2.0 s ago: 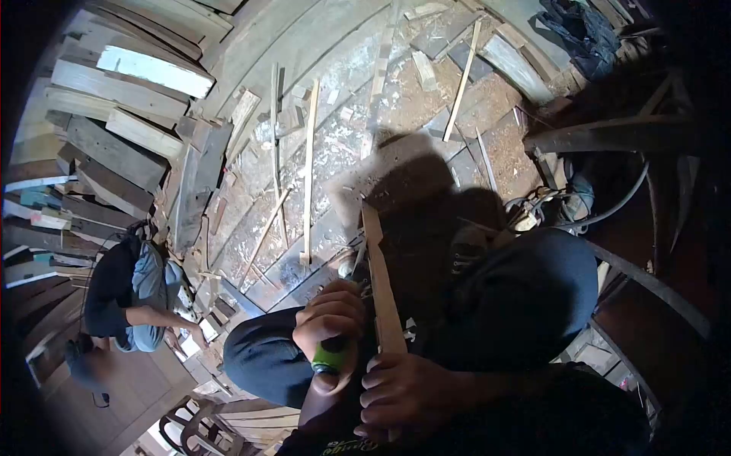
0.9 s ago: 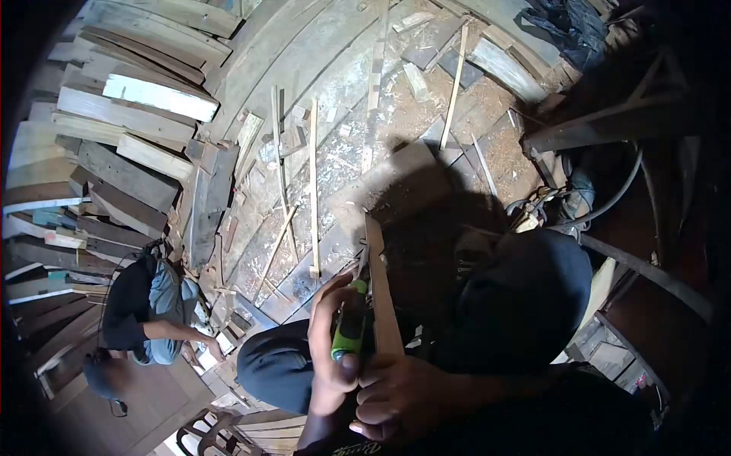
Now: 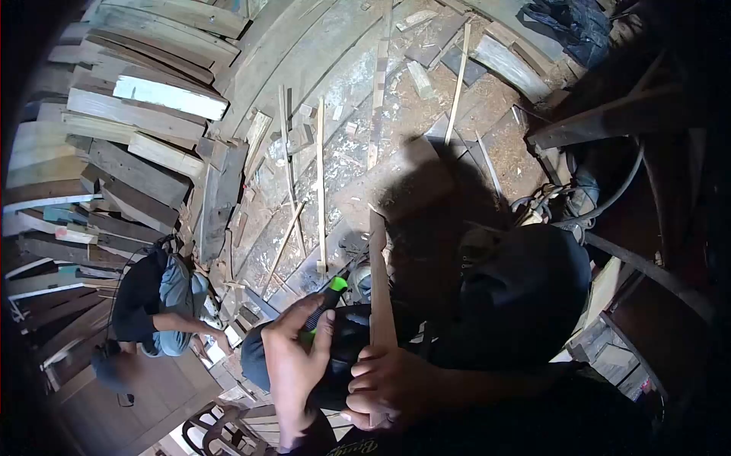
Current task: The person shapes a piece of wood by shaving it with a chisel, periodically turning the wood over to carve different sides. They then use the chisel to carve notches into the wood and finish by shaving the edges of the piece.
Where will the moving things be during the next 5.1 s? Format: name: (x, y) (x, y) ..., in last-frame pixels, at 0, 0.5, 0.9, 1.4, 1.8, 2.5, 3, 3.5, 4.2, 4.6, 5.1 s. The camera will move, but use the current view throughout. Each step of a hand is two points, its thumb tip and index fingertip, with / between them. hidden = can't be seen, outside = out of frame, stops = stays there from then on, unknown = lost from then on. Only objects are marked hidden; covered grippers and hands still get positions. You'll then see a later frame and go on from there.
chisel with green and black handle: (337, 286) (351, 275) (338, 296) (339, 303) (335, 303) (342, 312) (360, 335) (334, 314) (344, 292) (349, 276) (348, 301)
left hand: (328, 313)/(319, 302) (350, 304)/(346, 288) (327, 333)/(324, 314) (305, 336)/(316, 321) (318, 352)/(308, 324) (320, 371)/(323, 331) (338, 356)/(332, 345) (317, 352)/(303, 338) (335, 332)/(330, 306) (344, 317)/(340, 290) (344, 348)/(340, 317)

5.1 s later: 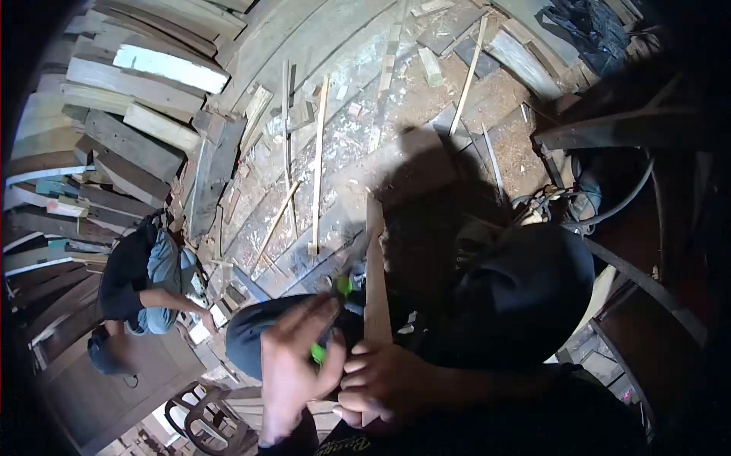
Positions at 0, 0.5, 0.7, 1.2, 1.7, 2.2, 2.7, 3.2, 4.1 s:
notched pointed wooden slat: (377, 299) (378, 305) (376, 308) (379, 291) (356, 300) (251, 362) (189, 386) (114, 408) hidden
chisel with green and black handle: (343, 287) (341, 299) (354, 266) (352, 287) (333, 266) (293, 292) (241, 324) (183, 360) (149, 322)
left hand: (336, 337)/(334, 304) (336, 345)/(336, 317) (352, 311)/(352, 284) (334, 286)/(336, 279) (332, 269)/(331, 269) (364, 286)/(368, 281) (314, 304)/(321, 300) (100, 325)/(116, 312) (172, 365)/(153, 302)
right hand: (339, 410)/(362, 402) (340, 411)/(369, 404) (342, 411)/(370, 404) (346, 403)/(369, 399) (345, 399)/(378, 397) (280, 420)/(310, 426) outside outside unknown

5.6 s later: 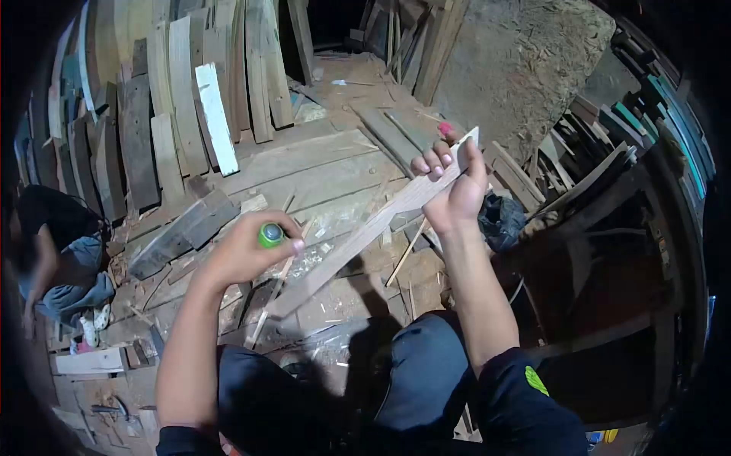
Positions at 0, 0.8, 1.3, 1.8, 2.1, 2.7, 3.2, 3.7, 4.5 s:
notched pointed wooden slat: (368, 231) (346, 301) (326, 328) (344, 329) (356, 335) (359, 330) (360, 333) (365, 332) (365, 340)
chisel with green and black handle: (271, 236) (251, 233) (273, 218) (252, 273) (334, 309) (345, 322) (348, 304) (359, 303) (366, 310)
left hand: (300, 247)/(292, 240) (235, 171)/(248, 184) (302, 229)/(291, 221) (177, 235)/(210, 266) (320, 339)/(327, 350) (349, 366)/(356, 365) (356, 329)/(354, 340) (381, 325)/(370, 339) (367, 330)/(361, 341)
right hand: (474, 136)/(453, 139) (385, 296)/(380, 304) (356, 355)/(360, 358) (349, 367)/(360, 369) (354, 380)/(368, 381) (352, 381)/(370, 381) (357, 382)/(372, 378) (371, 378)/(383, 375) (353, 389)/(368, 383)

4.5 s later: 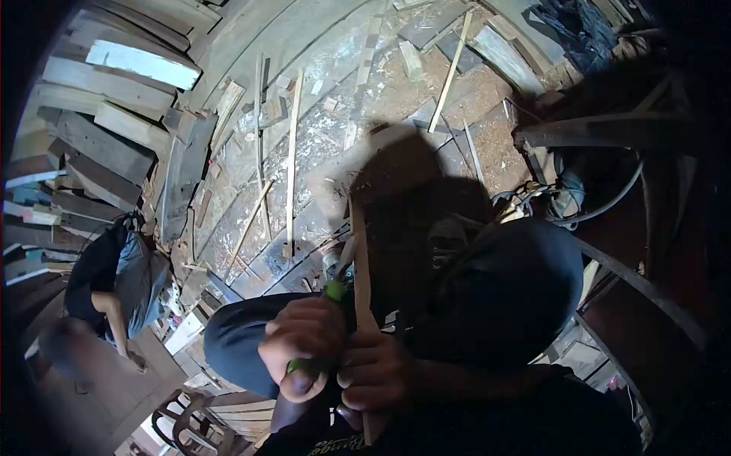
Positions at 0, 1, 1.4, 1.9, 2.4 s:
chisel with green and black handle: (332, 294) (326, 306) (341, 309) (322, 303) (341, 299)
left hand: (309, 375)/(329, 353) (276, 369)/(309, 345) (316, 384)/(334, 351) (271, 370)/(304, 350) (322, 390)/(341, 352)
right hand: (332, 405)/(352, 396) (332, 409)/(323, 402) (330, 406)/(331, 394) (324, 411)/(330, 400) (328, 407)/(341, 398)

